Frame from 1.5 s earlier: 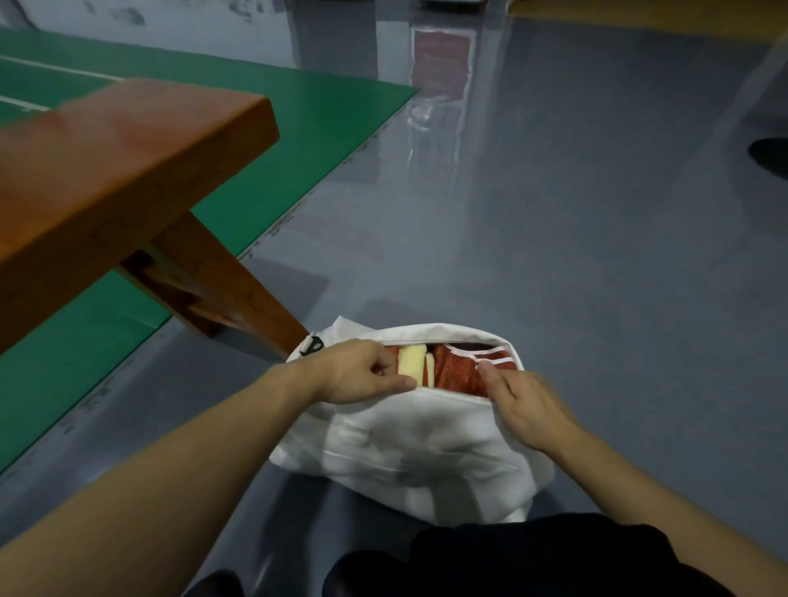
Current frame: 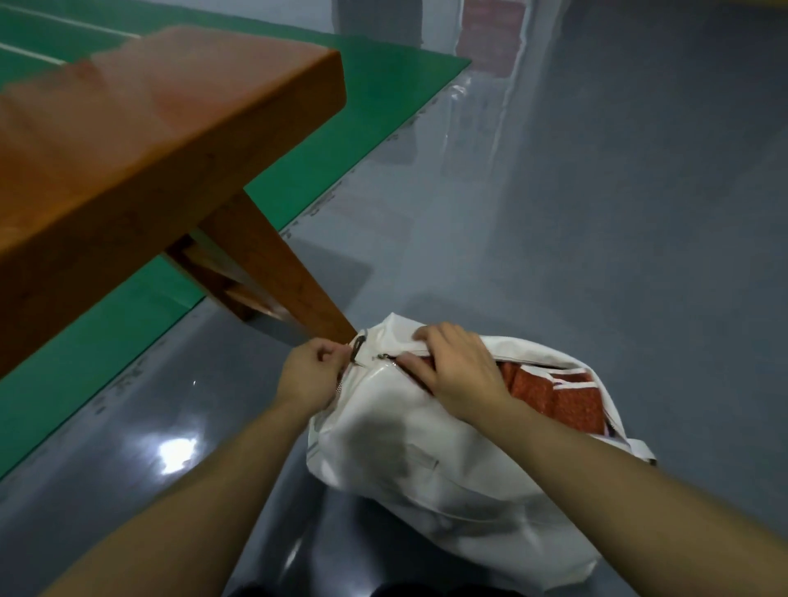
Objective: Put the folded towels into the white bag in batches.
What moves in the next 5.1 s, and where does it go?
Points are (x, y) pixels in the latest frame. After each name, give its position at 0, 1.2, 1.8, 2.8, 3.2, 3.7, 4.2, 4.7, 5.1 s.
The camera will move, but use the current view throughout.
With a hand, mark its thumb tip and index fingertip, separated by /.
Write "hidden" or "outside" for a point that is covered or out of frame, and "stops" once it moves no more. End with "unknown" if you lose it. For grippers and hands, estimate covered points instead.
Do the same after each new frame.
white zippered bag: (462, 453) (468, 449) (469, 449) (468, 447) (468, 448) (464, 447) (455, 443) (453, 445) (475, 463)
left hand: (347, 344)/(350, 356) (354, 325)/(358, 348) (357, 324)/(360, 345) (365, 323)/(369, 344) (361, 318)/(365, 337) (360, 321)/(361, 334) (606, 443)/(602, 422) (595, 451)/(594, 415) (484, 341)/(475, 347)
right hand: (403, 354)/(419, 342) (533, 382)/(545, 371) (509, 373)/(533, 360) (536, 332)/(543, 332) (543, 351)/(544, 353) (574, 367)/(586, 375) (577, 362)/(579, 370) (578, 408)/(584, 423) (584, 371)/(577, 408)

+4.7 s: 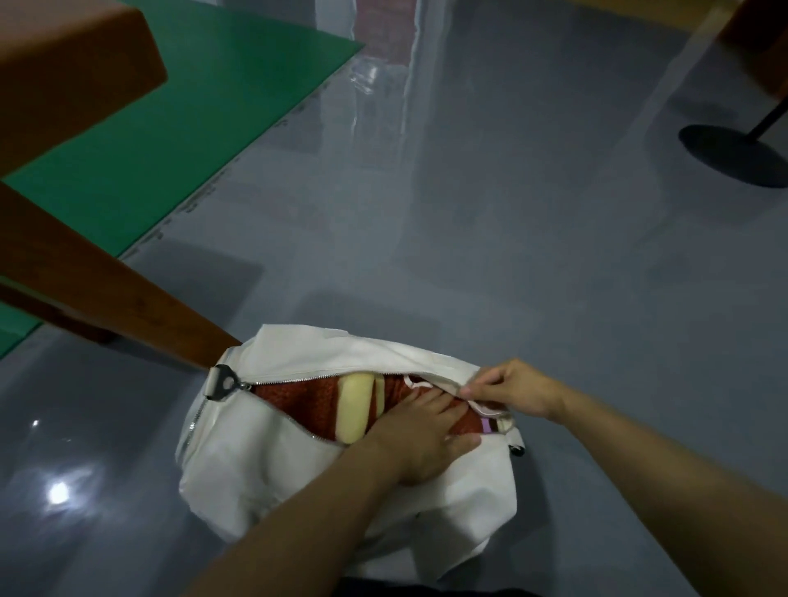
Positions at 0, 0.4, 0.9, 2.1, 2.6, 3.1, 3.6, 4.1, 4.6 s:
white zippered bag: (345, 449) (355, 469) (332, 485) (301, 474) (304, 474) (302, 473) (301, 480) (323, 458) (337, 451)
left hand: (475, 431)/(476, 395) (348, 343)/(343, 350) (240, 357)/(193, 389) (211, 356)/(215, 396) (202, 370)/(217, 390) (195, 365)/(218, 386) (239, 363)/(218, 396) (195, 341)/(181, 360) (191, 338)/(163, 373)
right hand: (460, 392)/(468, 404) (458, 357)/(458, 392) (242, 360)/(249, 362) (226, 379)/(257, 394) (261, 378)/(246, 374) (229, 378)/(249, 382) (235, 387)/(256, 387) (342, 380)/(356, 385) (535, 424)/(561, 452)

